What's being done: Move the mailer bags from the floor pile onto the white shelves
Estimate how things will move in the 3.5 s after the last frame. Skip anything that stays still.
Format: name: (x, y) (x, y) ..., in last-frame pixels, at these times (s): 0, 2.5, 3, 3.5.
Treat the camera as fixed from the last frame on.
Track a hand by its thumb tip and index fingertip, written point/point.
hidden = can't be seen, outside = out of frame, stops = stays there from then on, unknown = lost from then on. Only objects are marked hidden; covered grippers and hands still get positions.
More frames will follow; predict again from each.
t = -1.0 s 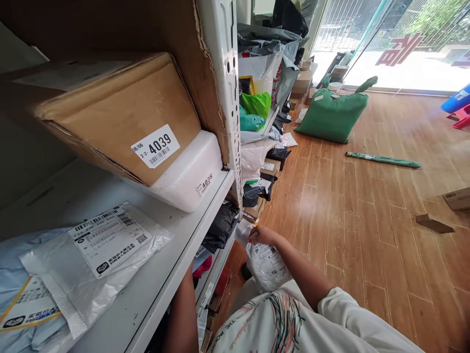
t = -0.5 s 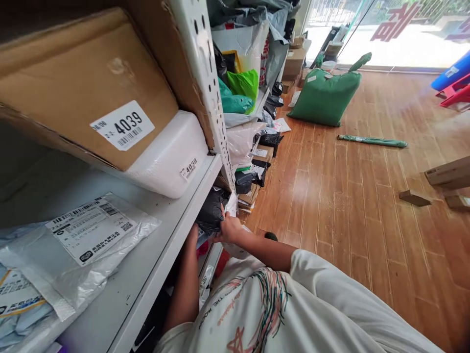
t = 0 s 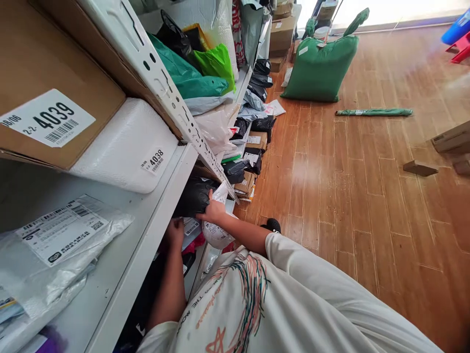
white plastic mailer bags: (217, 224) (229, 209) (216, 254) outside
right hand: (194, 216)/(210, 193) (258, 197)/(255, 189) (205, 224)/(205, 207) outside

